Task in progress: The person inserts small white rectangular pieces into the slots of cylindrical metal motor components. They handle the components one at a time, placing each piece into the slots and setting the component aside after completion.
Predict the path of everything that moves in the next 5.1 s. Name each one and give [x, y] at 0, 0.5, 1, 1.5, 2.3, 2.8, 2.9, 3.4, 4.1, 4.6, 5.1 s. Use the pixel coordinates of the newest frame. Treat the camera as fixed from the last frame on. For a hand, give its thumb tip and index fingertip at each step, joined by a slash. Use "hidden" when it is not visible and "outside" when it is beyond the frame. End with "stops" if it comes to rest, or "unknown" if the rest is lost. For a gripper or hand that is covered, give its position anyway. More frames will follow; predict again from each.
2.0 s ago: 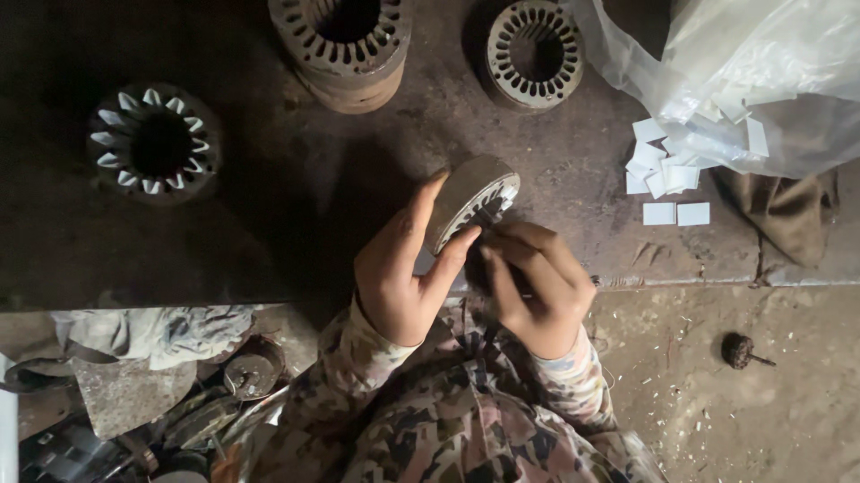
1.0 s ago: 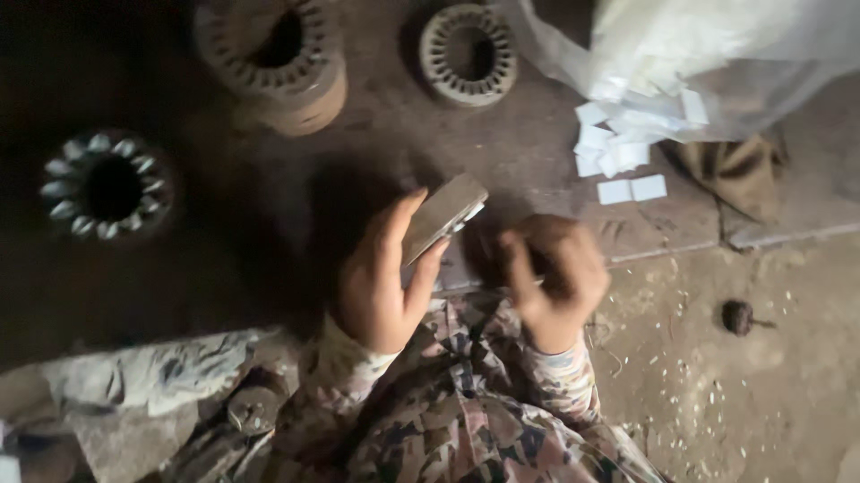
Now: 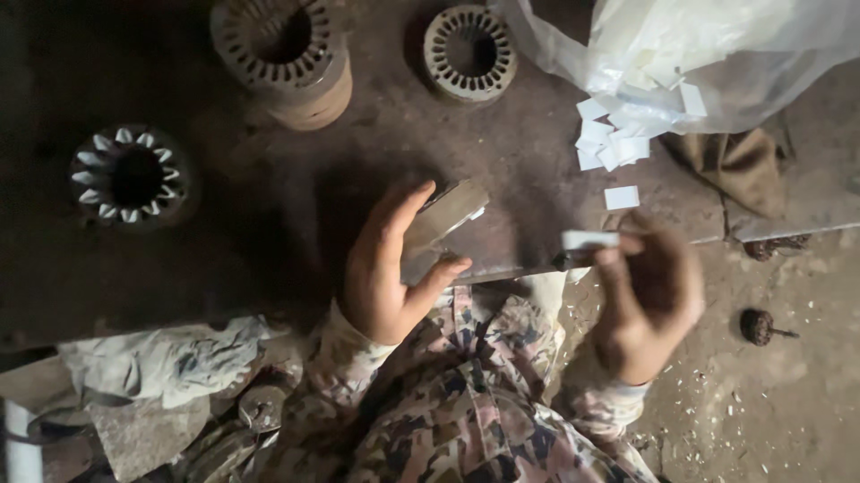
thin slotted metal stator ring: [446, 216] [447, 223] [447, 223] [447, 223] [441, 226] [415, 229] [415, 227] [415, 221] [411, 222] [416, 222] [427, 230]
small white insulation piece: [590, 240] [444, 307] [451, 297] [439, 319] [450, 267] [443, 252] [433, 247] [427, 243] [424, 243] [428, 248] [437, 244]
left hand: [454, 261]/[413, 193] [430, 325]/[420, 307] [444, 309]/[437, 312] [429, 326]/[411, 336] [443, 244]/[419, 195] [418, 260]/[381, 224] [422, 260]/[381, 225] [421, 255]/[381, 219] [407, 251]/[374, 213] [414, 252]/[390, 206] [422, 256]/[396, 210]
right hand: [608, 256]/[633, 232] [466, 308]/[465, 298] [475, 297]/[474, 291] [456, 335]/[454, 319] [465, 278]/[460, 259] [456, 262]/[452, 244] [450, 260]/[451, 241] [446, 262]/[452, 244] [450, 246]/[452, 239] [447, 258]/[462, 239] [454, 258]/[469, 241]

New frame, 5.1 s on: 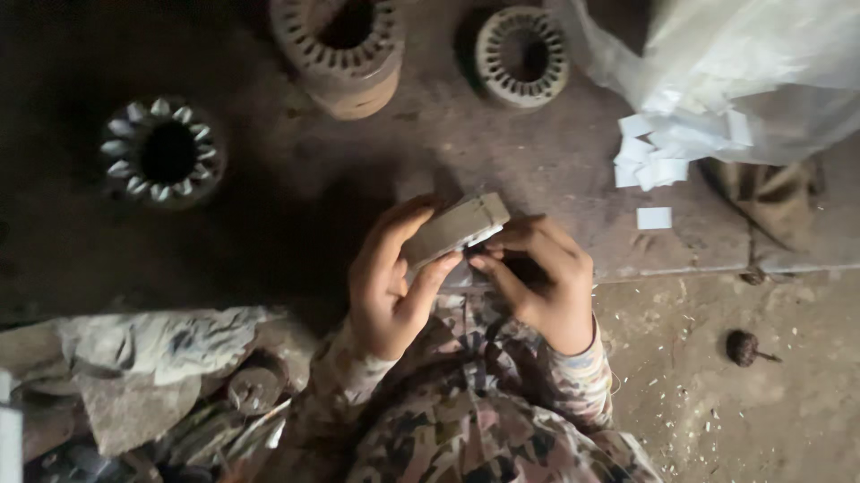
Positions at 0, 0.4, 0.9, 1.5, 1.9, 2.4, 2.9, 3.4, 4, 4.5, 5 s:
thin slotted metal stator ring: [457, 229] [467, 245] [458, 242] [457, 242] [456, 244] [456, 244] [456, 244] [456, 244] [445, 250] [429, 244] [436, 246]
small white insulation piece: [654, 217] [653, 229] [605, 250] [542, 279] [527, 290] [469, 315] [477, 324] [441, 349] [456, 277] [448, 267] [450, 276]
left hand: [450, 256]/[430, 206] [465, 267]/[454, 220] [455, 270]/[440, 208] [462, 273]/[440, 213] [437, 298]/[397, 259] [457, 319]/[456, 305] [465, 336]/[448, 345] [429, 340]/[416, 344] [433, 281]/[403, 237] [418, 290]/[376, 249] [424, 284]/[395, 243]
right hand: [478, 261]/[497, 245] [628, 237]/[663, 221] [539, 295]/[537, 275] [547, 300]/[544, 284] [548, 301]/[556, 288] [490, 322]/[493, 310] [500, 319]/[497, 310] [452, 345]/[449, 332] [464, 287]/[472, 274] [457, 274]/[458, 264] [449, 287]/[464, 273]

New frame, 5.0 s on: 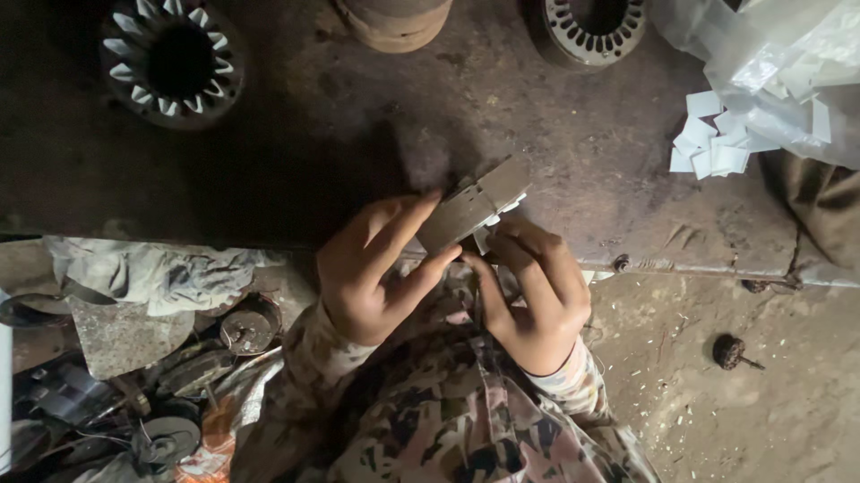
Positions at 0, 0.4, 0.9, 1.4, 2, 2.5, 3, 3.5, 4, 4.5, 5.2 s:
thin slotted metal stator ring: [473, 204] [469, 190] [468, 189] [471, 204] [540, 207] stops
small white insulation piece: [481, 240] [475, 221] [476, 235] [477, 226] hidden hidden hidden hidden hidden hidden hidden
small white insulation piece: hidden hidden hidden hidden hidden [746, 169] [770, 233] [466, 311] [488, 307] [467, 307] [486, 258]
left hand: [452, 244]/[431, 194] [444, 227]/[421, 173] [437, 229]/[416, 172] [437, 235]/[420, 185] [524, 228]/[531, 161] [532, 225]/[541, 152] [520, 246]/[510, 158] [448, 306]/[450, 282] [476, 310]/[470, 309] [454, 309]/[428, 320] [587, 252]/[598, 150]
right hand: [477, 252]/[498, 239] [475, 242]/[487, 232] [495, 242]/[510, 233] [494, 230]/[551, 210] [600, 231]/[658, 189] [728, 175]/[763, 173] [780, 248]/[780, 246] [492, 330]/[491, 321] [511, 304]/[509, 298] [492, 319]/[492, 314] [525, 259]/[537, 249]

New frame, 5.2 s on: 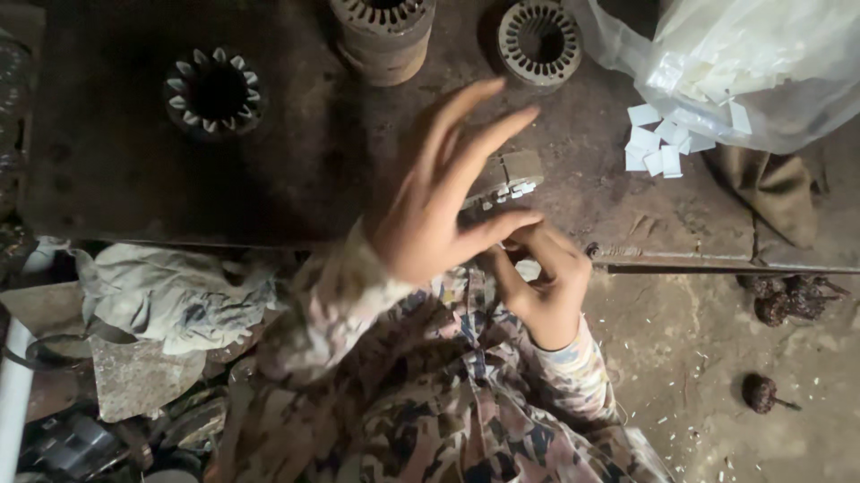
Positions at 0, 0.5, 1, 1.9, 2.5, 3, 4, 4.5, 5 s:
thin slotted metal stator ring: [497, 181] [464, 176] [460, 171] [459, 167] [464, 181] [465, 169] [484, 180] [494, 180] [505, 181]
small white insulation piece: [465, 248] [473, 210] [474, 205] [476, 205] [477, 218] hidden hidden hidden hidden
small white insulation piece: [671, 161] [671, 161] [671, 161] [671, 161] [671, 161] [671, 161] [671, 161] [671, 161] [662, 198]
left hand: [536, 210]/[520, 117] [464, 163]/[459, 129] [468, 169]/[458, 131] [472, 170]/[461, 126] [473, 180]/[467, 140] [471, 180]/[469, 143] [472, 197]/[482, 144] [464, 177]/[490, 153] [484, 216]/[482, 151]
right hand: [498, 246]/[506, 234] [477, 217]/[485, 210] [480, 219]/[485, 209] [482, 225]/[479, 208] [491, 218]/[499, 207] [480, 214]/[500, 207] [500, 199]/[523, 151] [498, 208]/[527, 162] [666, 212]/[667, 206]

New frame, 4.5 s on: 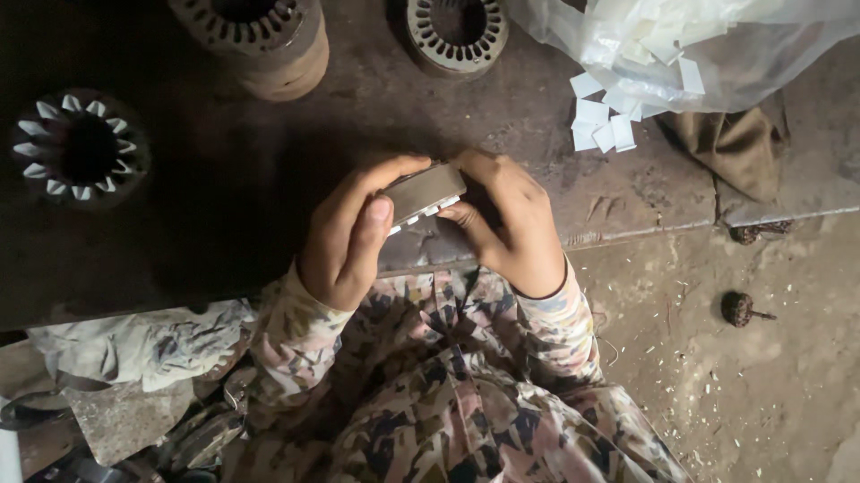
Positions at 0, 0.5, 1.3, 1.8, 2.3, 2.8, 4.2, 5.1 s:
thin slotted metal stator ring: [421, 196] [432, 197] [409, 201] [409, 201] [409, 201] [409, 201] [403, 194] [397, 189]
small white insulation piece: [622, 133] [621, 162] [543, 271] [475, 295] [426, 338] hidden hidden [426, 212]
left hand: [381, 204]/[411, 164] [420, 235]/[402, 163] [494, 329]/[476, 292] [466, 311]/[450, 309] [422, 336]/[407, 330] [482, 194]/[443, 98] [423, 180]/[414, 143] [417, 178]/[405, 142]
right hand: [439, 216]/[457, 162] [629, 174]/[628, 169] [555, 281]/[566, 265] [495, 288]/[497, 281] [434, 350]/[432, 336] [447, 232]/[456, 222] [440, 232]/[446, 224] [440, 218]/[451, 206]

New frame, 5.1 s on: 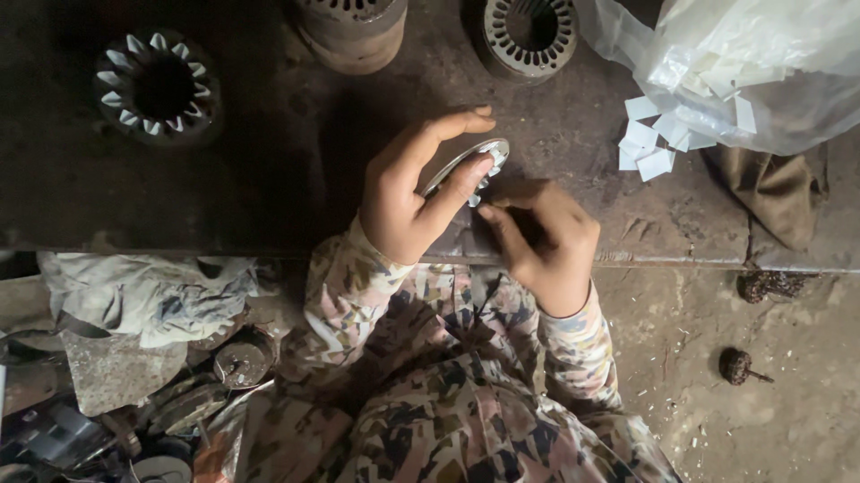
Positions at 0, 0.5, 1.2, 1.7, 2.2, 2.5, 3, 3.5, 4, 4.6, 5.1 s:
thin slotted metal stator ring: [462, 168] [466, 166] [510, 170] [507, 173] [492, 172] [492, 172] [492, 172] [492, 172] [492, 172] [492, 172] [450, 185]
small white insulation piece: [656, 164] [656, 164] [656, 164] [650, 175] [654, 158] [642, 165] [552, 283] [544, 270] [507, 277] [536, 261] [474, 220]
left hand: [482, 161]/[478, 124] [490, 176]/[491, 129] [499, 200]/[500, 132] [487, 183]/[485, 126] [417, 215]/[407, 189] [450, 275]/[443, 265] [525, 281]/[523, 258] [507, 275]/[508, 263] [482, 279]/[459, 280] [524, 240]/[520, 218] [448, 144]/[460, 130]
right hand: [486, 208]/[500, 198] [489, 203]/[507, 189] [640, 173]/[676, 167] [649, 178]/[668, 170] [614, 169]/[645, 179] [612, 182]/[642, 180] [545, 295]/[561, 275] [548, 275]/[550, 261] [510, 283]/[515, 267] [523, 269]/[537, 258] [473, 231]/[485, 220]

